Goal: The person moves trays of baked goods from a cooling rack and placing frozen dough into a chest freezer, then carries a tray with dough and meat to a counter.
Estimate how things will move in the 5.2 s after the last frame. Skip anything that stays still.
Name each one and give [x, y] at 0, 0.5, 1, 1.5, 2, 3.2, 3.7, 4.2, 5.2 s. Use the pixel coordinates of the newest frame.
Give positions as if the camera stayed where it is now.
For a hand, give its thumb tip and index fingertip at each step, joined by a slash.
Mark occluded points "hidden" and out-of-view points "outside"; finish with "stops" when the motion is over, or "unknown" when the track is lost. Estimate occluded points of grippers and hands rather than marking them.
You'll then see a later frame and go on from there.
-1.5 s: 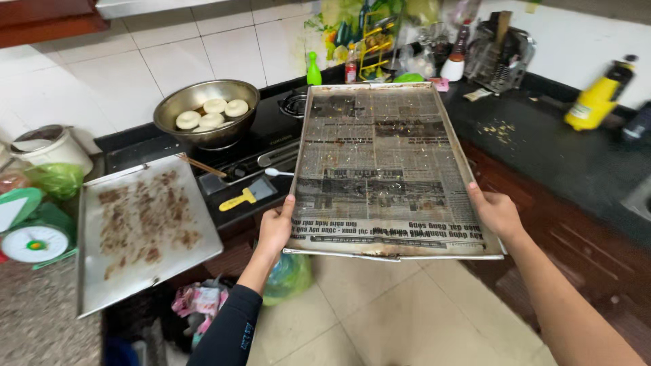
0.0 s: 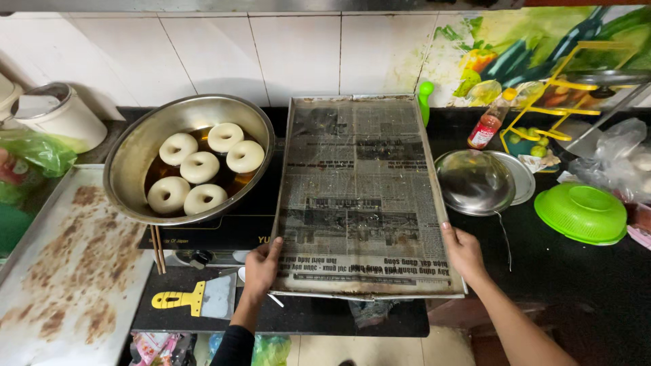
newspaper-lined baking tray: [360, 188] [353, 188] [334, 184] [334, 184] hidden hidden hidden hidden hidden
left hand: [279, 239]/[282, 253] [272, 232]/[271, 245] [185, 334]/[180, 344] outside outside unknown
right hand: [444, 226]/[441, 236] [429, 221]/[430, 229] [356, 211]/[363, 206] outside outside unknown

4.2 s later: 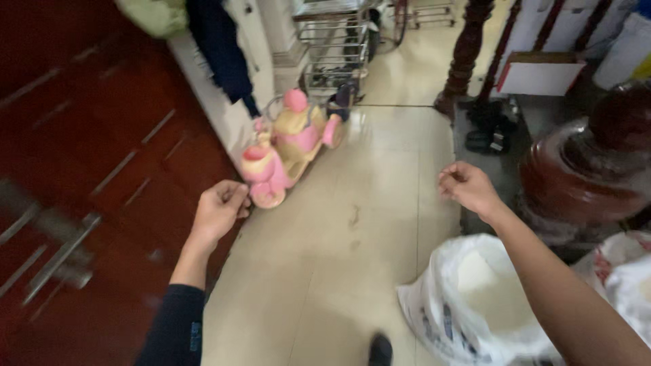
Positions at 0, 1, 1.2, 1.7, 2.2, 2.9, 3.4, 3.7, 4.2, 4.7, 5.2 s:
stained metal baking tray: hidden outside outside outside outside outside [328, 16] [331, 17] outside outside outside
left hand: [245, 189]/[248, 195] [348, 19]/[348, 26] outside/[381, 1] outside outside [360, 14]/[364, 16] [342, 37]/[344, 39] [344, 38]/[342, 42] [376, 30]/[373, 39] [409, 6]/[405, 12] outside
right hand: [443, 179]/[441, 180] [460, 19]/[462, 24] outside/[471, 3] outside outside outside outside outside outside/[357, 8] [356, 5]/[360, 10] outside

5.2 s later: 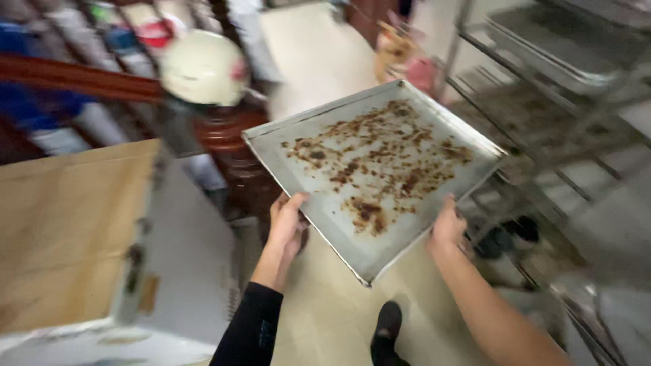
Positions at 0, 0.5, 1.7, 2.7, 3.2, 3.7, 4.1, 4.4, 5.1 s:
stained metal baking tray: [374, 168] [131, 156] outside outside stops
cardboard-covered freezer lid: [69, 234] [69, 234] [69, 234] [69, 234] [16, 259] outside outside outside outside
left hand: [305, 196]/[306, 188] [51, 291]/[59, 292] outside outside outside outside outside outside [13, 300]/[25, 285]
right hand: [451, 195]/[446, 203] [238, 166]/[244, 169] outside outside [28, 307]/[40, 305] [187, 286]/[175, 281] outside outside [9, 264]/[18, 258]

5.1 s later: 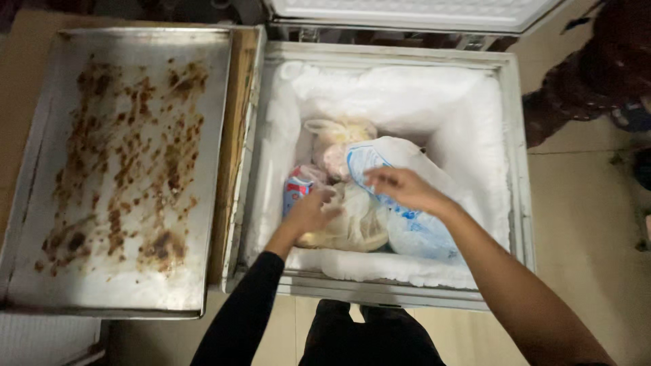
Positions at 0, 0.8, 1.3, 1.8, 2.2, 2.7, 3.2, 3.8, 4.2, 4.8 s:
clear plastic bag of dough rounds: [346, 222] [334, 227] [354, 242] [345, 237] [358, 240] [358, 248] [351, 250] [318, 253] stops
stack of pricked dough rounds: hidden hidden hidden [357, 204] [403, 177] [434, 196] [433, 193] [210, 245] [120, 279] [77, 270]
offset stack of pricked dough rounds: hidden hidden hidden hidden hidden [347, 240] [353, 224] [149, 226] [91, 250] outside
left hand: [341, 213]/[335, 195] [353, 263]/[351, 260] [346, 223]/[344, 223] [337, 223]/[331, 207] [356, 208]/[359, 206] [334, 232]/[336, 223] [335, 234]/[337, 204] [129, 227]/[140, 220] [78, 258]/[80, 257] [114, 191]/[97, 174]
right hand: [373, 184]/[364, 175] [369, 237]/[351, 224] [386, 239]/[400, 245] [374, 228]/[383, 214] [401, 184]/[413, 171] [426, 195]/[437, 186] [425, 185]/[435, 176] [287, 176]/[287, 167] [189, 222]/[197, 203] [250, 170]/[252, 169]

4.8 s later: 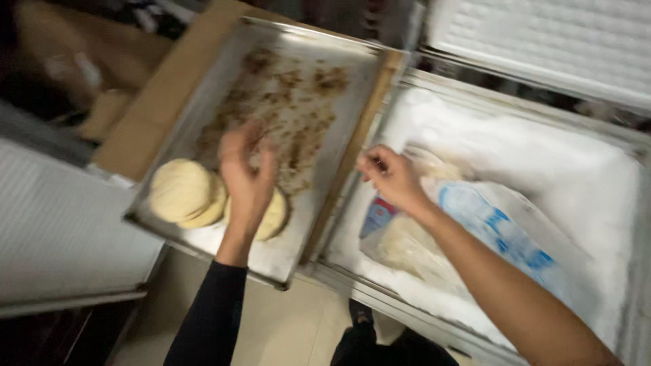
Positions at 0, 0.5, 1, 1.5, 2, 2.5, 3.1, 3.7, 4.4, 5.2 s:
stained metal baking tray: [267, 137] [267, 137] [267, 137] [267, 137] [267, 137] [267, 137] [267, 137] [267, 137] [267, 137] [299, 112]
cardboard-covered freezer lid: [549, 46] [549, 46] [549, 46] [549, 46] [549, 46] [549, 46] outside [647, 22] [481, 126] [587, 194]
clear plastic bag of dough rounds: [412, 252] [412, 258] [415, 255] [402, 225] [402, 225] [402, 225] [402, 225] [402, 225] hidden hidden
pricked dough round: hidden hidden [391, 252] [350, 156] [266, 172] [542, 235] stops
left hand: [268, 146]/[259, 128] [411, 246]/[410, 239] [399, 248]/[400, 237] [337, 152]/[338, 139] [179, 176]/[178, 165] [341, 52]/[338, 33] unknown
right hand: [362, 164]/[361, 164] [438, 273]/[434, 274] [452, 251]/[442, 242] [387, 159]/[383, 144] [277, 160]/[279, 145] [384, 77]/[387, 84] outside outside [562, 228]/[549, 225] [369, 157]/[373, 162]

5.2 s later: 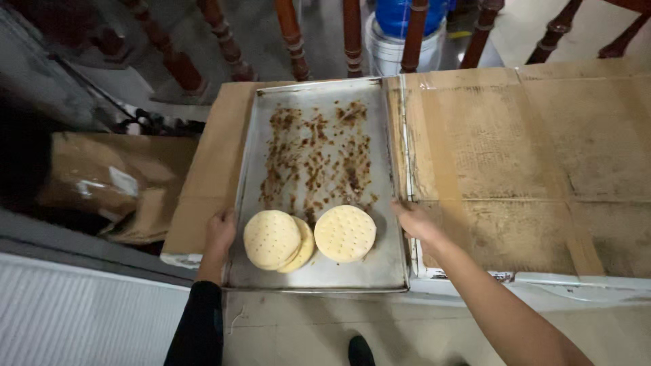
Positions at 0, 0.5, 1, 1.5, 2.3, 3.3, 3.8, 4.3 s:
stained metal baking tray: [317, 183] [353, 179] [493, 188] [487, 167] stops
cardboard-covered freezer lid: [212, 173] [212, 173] [212, 173] [212, 173] [281, 158] [170, 16] [101, 31] [101, 31]
small tray of mini pizzas: hidden hidden hidden hidden hidden [221, 180] [227, 197] [245, 200]
left hand: [231, 208]/[228, 212] [258, 201]/[257, 210] [415, 193]/[403, 196] [330, 202]/[326, 200] [267, 223]/[283, 241] [197, 193]/[198, 193] [207, 237]/[214, 234] [220, 234]/[227, 238]
right hand: [394, 204]/[394, 206] [442, 184]/[446, 196] [631, 200]/[609, 199] [579, 133]/[562, 134] [439, 173]/[434, 174] [268, 22]/outside [273, 157]/[269, 156] [295, 176]/[293, 176]

